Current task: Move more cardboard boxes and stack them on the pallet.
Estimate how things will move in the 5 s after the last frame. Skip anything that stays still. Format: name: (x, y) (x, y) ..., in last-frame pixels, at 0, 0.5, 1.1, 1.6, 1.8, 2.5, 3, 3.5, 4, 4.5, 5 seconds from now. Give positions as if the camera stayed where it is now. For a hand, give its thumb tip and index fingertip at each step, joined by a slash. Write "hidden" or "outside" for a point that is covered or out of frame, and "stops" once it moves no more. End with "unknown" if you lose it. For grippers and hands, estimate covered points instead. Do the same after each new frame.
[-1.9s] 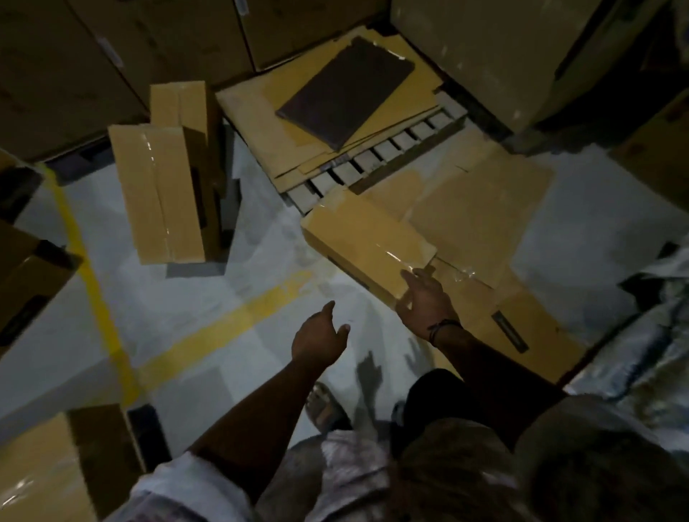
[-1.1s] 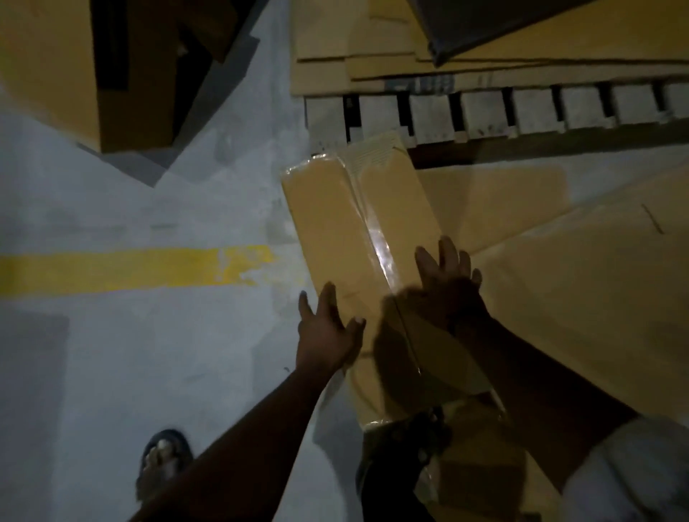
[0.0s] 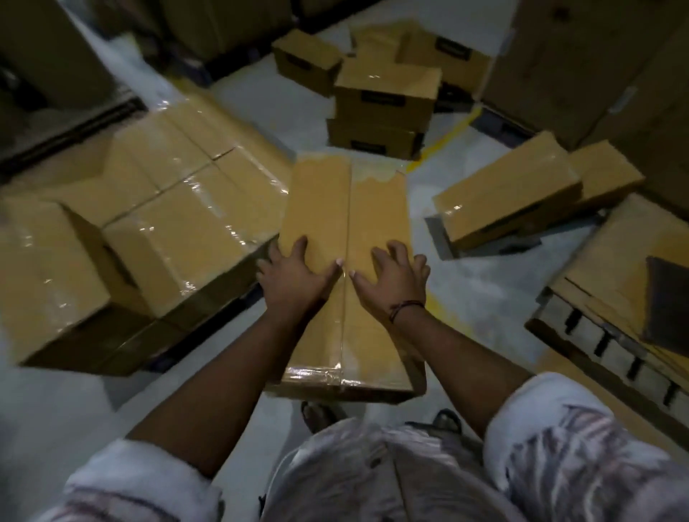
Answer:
taped cardboard box with torn patch: (347, 274) (208, 257) (188, 216) (118, 207) (103, 206) (112, 199) (105, 193) (121, 219) stops
left hand: (340, 258)/(303, 237) (188, 244)/(144, 244) (163, 203)/(121, 213) (90, 190)/(57, 198) (71, 190)/(42, 198) (90, 189)/(66, 199) (94, 195)/(75, 205) (131, 250)/(108, 234) (133, 263)/(109, 252) stops
right hand: (355, 274)/(372, 257) (216, 248)/(229, 227) (190, 207)/(198, 190) (122, 194)/(136, 180) (107, 197)/(122, 183) (116, 193)/(131, 185) (121, 197)/(127, 189) (143, 233)/(145, 214) (147, 240)/(159, 220) (150, 245)/(159, 224) (146, 267)/(149, 240)

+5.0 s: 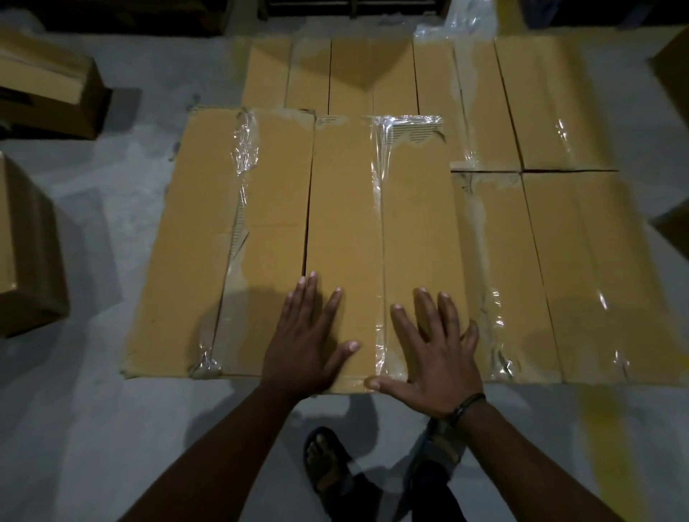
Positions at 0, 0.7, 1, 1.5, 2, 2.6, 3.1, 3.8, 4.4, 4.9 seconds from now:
left hand: (354, 340)/(335, 288) (354, 339)/(334, 286) (353, 338)/(333, 286) (352, 336)/(333, 287) (352, 334)/(332, 290) (351, 333)/(333, 293) (336, 369)/(318, 322) (296, 452)/(278, 386) outside outside
right hand: (372, 379)/(399, 306) (375, 397)/(394, 318) (373, 392)/(394, 315) (372, 386)/(392, 307) (370, 384)/(392, 306) (369, 381)/(393, 305) (375, 398)/(399, 342) (405, 473)/(443, 382) outside unknown

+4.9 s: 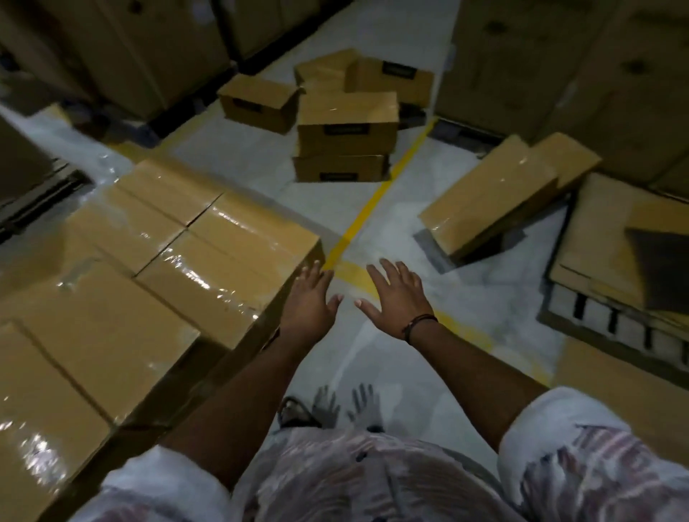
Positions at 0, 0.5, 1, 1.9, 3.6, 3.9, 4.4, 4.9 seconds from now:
long taped cardboard box: (490, 199) (490, 199) (490, 199) (490, 199) (485, 186) (466, 144) (395, 153) (358, 214)
left hand: (340, 296)/(330, 272) (399, 250)/(396, 229) (417, 204)/(417, 188) (489, 141)/(487, 133) (503, 141)/(498, 134) (495, 94)/(478, 82) (418, 87)/(383, 79) (367, 155)/(322, 150)
right hand: (358, 298)/(372, 264) (416, 252)/(437, 234) (433, 203)/(456, 195) (506, 147)/(522, 145) (500, 154)/(517, 160) (492, 103)/(506, 102) (423, 95)/(423, 85) (371, 161)/(365, 148)

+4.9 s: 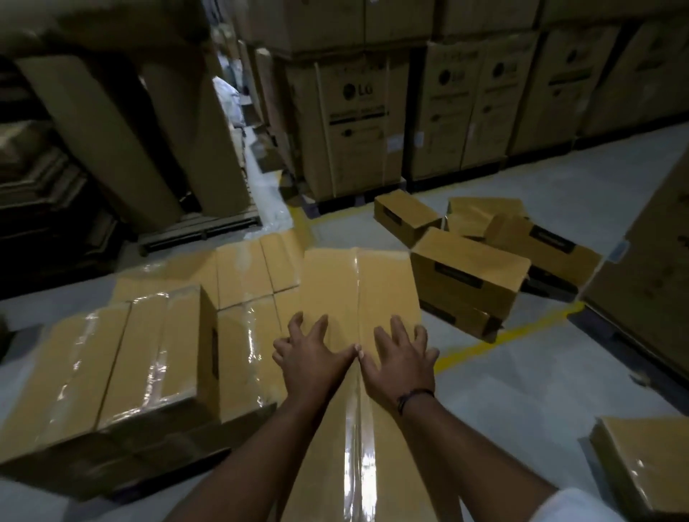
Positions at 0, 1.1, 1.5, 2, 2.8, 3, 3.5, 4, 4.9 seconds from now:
long taped cardboard box: (360, 382) (265, 344) (240, 326) (232, 310) (232, 312) (231, 315) stops
left hand: (358, 343)/(324, 315) (245, 310)/(213, 306) (220, 297)/(198, 295) (214, 290)/(201, 285) (224, 306)/(208, 293) (222, 319)/(210, 301) (208, 392)/(208, 349) (199, 399)/(205, 357) (198, 400)/(202, 359)
right hand: (361, 351)/(375, 330) (252, 313)/(264, 301) (229, 301)/(238, 292) (217, 287)/(230, 275) (229, 302)/(236, 291) (237, 312)/(236, 298) (243, 353)/(252, 326) (253, 380)/(260, 341) (262, 374)/(264, 348)

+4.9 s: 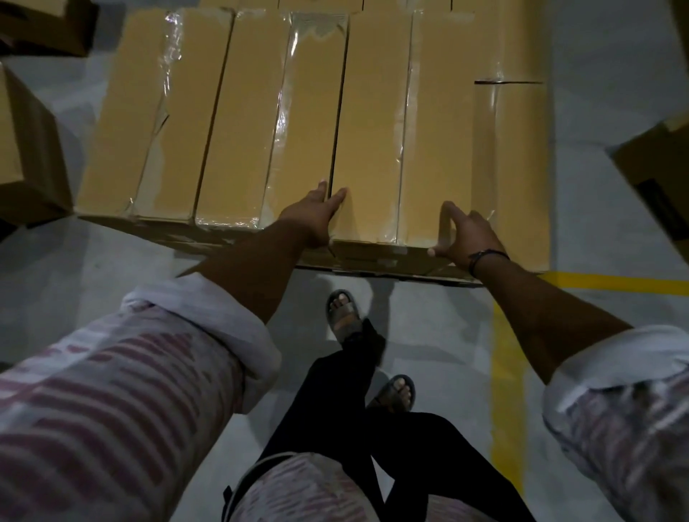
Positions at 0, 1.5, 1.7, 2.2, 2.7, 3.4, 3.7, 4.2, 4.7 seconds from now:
left hand: (328, 245)/(342, 183) (357, 218)/(326, 184) (364, 215)/(349, 171) (392, 202)/(383, 159) (563, 254)/(557, 211) outside outside outside outside
right hand: (431, 253)/(444, 208) (430, 231)/(470, 193) (435, 191)/(470, 176) (448, 183)/(486, 157) (626, 267)/(675, 249) outside outside outside outside

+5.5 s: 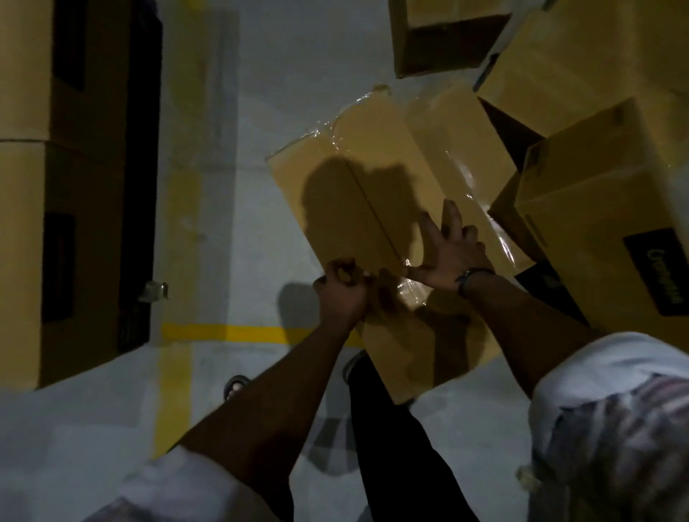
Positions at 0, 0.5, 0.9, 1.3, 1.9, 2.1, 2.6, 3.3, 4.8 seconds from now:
taped cardboard box with black label: (385, 248) (235, 330) outside outside outside outside outside outside outside
left hand: (369, 271)/(353, 264) (166, 345)/(145, 315) outside outside outside outside outside outside outside
right hand: (402, 274)/(422, 213) (178, 381)/(235, 285) outside outside outside outside outside outside outside

